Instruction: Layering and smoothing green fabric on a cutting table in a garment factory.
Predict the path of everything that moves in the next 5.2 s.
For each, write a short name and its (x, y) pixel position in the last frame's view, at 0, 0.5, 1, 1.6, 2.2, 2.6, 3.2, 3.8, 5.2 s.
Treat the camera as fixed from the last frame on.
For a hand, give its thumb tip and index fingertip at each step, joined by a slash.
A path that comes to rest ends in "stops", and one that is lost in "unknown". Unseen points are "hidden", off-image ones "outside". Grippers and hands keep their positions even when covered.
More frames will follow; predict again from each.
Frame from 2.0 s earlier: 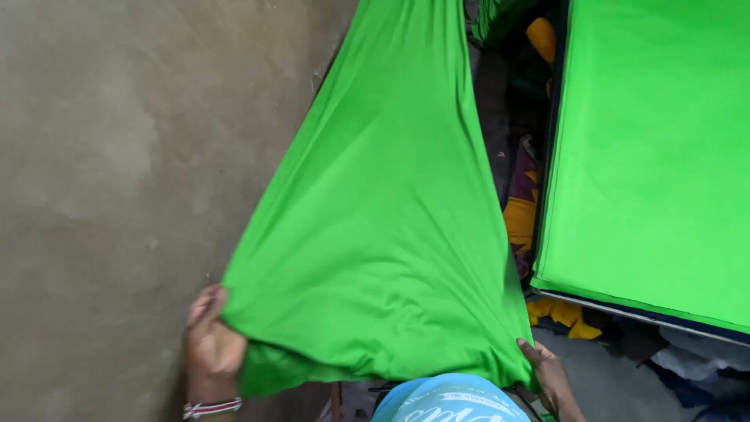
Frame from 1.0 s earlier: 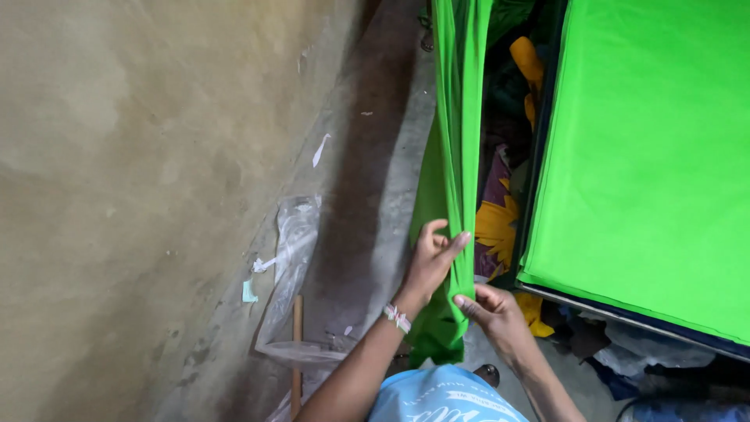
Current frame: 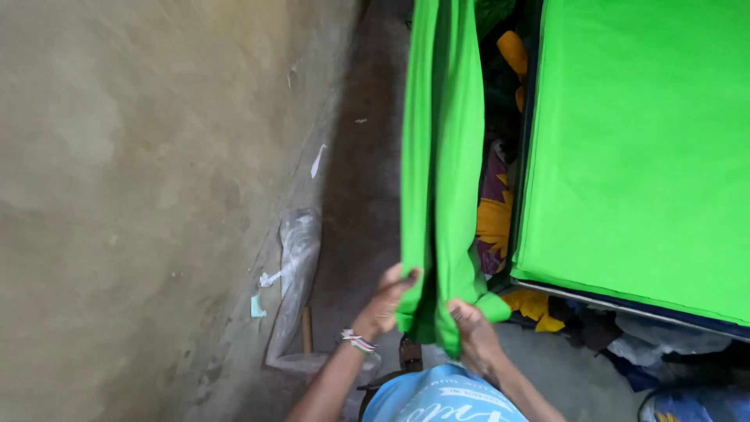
bright green fabric sheet: (445, 164) (457, 193) (418, 192) (450, 195) (469, 175) (429, 204) (432, 188) (438, 215) (436, 220)
left hand: (418, 271)/(425, 266) (441, 290)/(434, 289) (176, 275)/(171, 270) (424, 275)/(408, 264) (449, 313)/(448, 298) (343, 297)/(340, 279) (415, 325)/(389, 356) (329, 323)/(327, 334) (408, 363)/(408, 367)
right hand: (452, 299)/(446, 323) (508, 345)/(504, 343) (683, 340)/(676, 325) (499, 342)/(505, 346) (472, 343)/(489, 355) (530, 339)/(528, 343) (446, 366)/(449, 359) (532, 363)/(532, 362) (427, 396)/(424, 381)

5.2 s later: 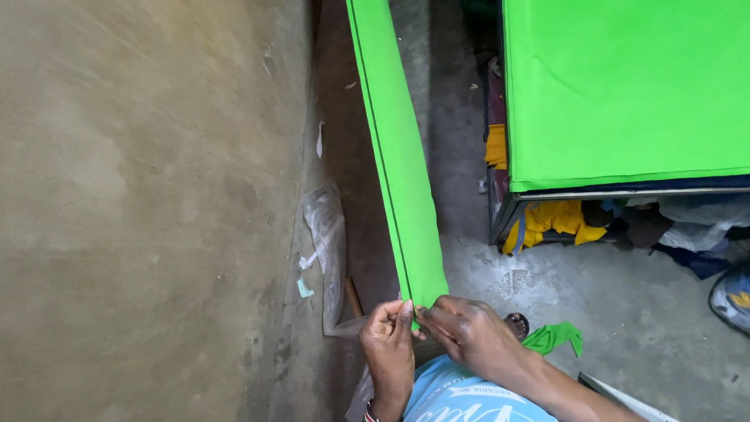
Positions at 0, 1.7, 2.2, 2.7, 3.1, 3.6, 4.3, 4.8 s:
bright green fabric sheet: (401, 164) (248, 185) (232, 170) (463, 77) (634, 17) outside (702, 41) (691, 89)
left hand: (408, 303)/(411, 307) (108, 368)/(121, 349) unknown
right hand: (425, 327)/(420, 315) (413, 277)/(402, 285) (522, 290)/(511, 286) outside outside outside outside outside

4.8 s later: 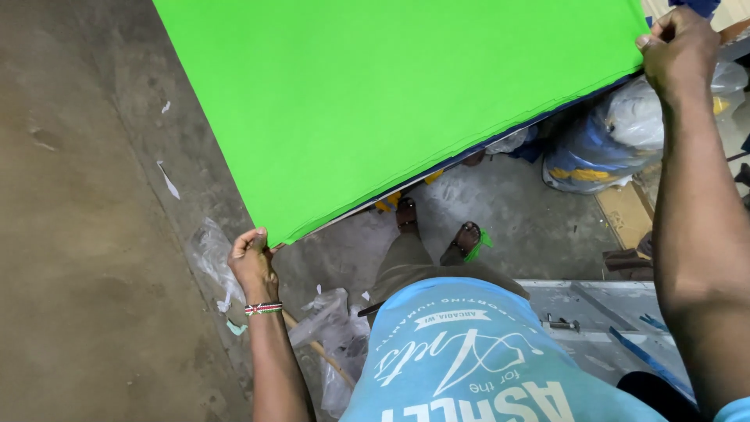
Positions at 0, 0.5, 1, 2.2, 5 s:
bright green fabric sheet: (381, 82) (387, 79) (398, 78) outside outside
left hand: (262, 231)/(259, 233) (265, 233)/(258, 235) (265, 234)/(260, 237) (314, 163)/(279, 144) (322, 181)/(288, 152)
right hand: (641, 42)/(650, 37) (641, 43)/(651, 40) (643, 47)/(653, 44) (647, 48)/(661, 54) outside

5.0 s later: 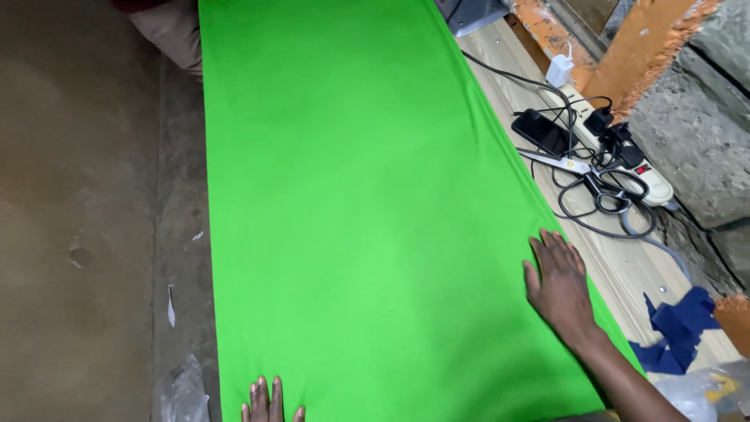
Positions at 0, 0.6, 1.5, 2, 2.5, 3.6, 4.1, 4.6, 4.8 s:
bright green fabric sheet: (369, 199) (377, 221) (394, 214) (384, 205) stops
left hand: (303, 411)/(276, 379) (300, 414)/(273, 385) outside outside outside/(264, 409) (267, 419)/(257, 397) outside/(254, 398) stops
right hand: (527, 265)/(533, 239) (597, 334)/(593, 308) (604, 327)/(595, 300) (606, 325)/(598, 301) (494, 364)/(499, 344) outside outside outside outside

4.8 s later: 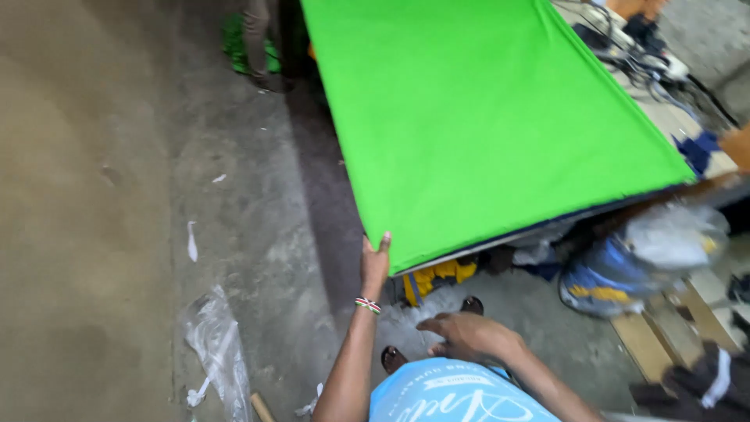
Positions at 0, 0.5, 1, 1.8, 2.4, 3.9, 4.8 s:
right hand: (433, 353)/(418, 326) (445, 354)/(442, 334) (454, 350)/(440, 323) (464, 313)/(450, 289) (466, 316)/(451, 296) (442, 367)/(426, 339) (453, 345)/(434, 321)

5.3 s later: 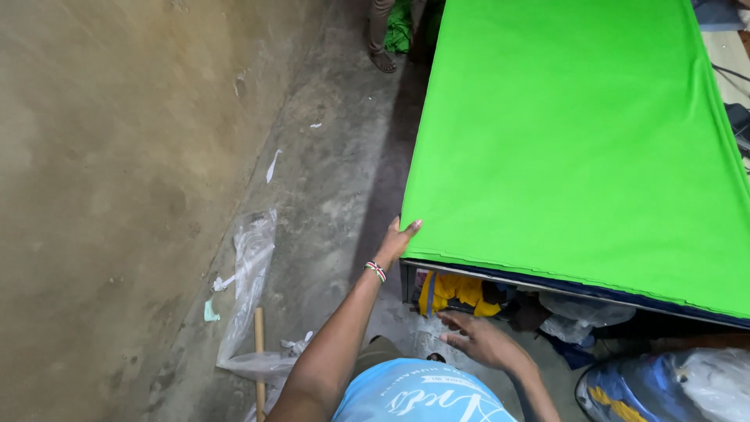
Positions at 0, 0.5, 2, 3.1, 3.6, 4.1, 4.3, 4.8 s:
bright green fabric sheet: (574, 135) (574, 135) (574, 135) (554, 213) (570, 202) (592, 153) stops
left hand: (420, 222)/(414, 216) (372, 267)/(377, 270) (387, 229)/(384, 234) (395, 232)/(396, 234) (400, 234)/(399, 239) (452, 220)/(442, 204) (454, 261)/(445, 247) (321, 212)/(337, 216)
right hand: (439, 336)/(436, 314) (426, 337)/(423, 319) (487, 238)/(495, 235) unknown

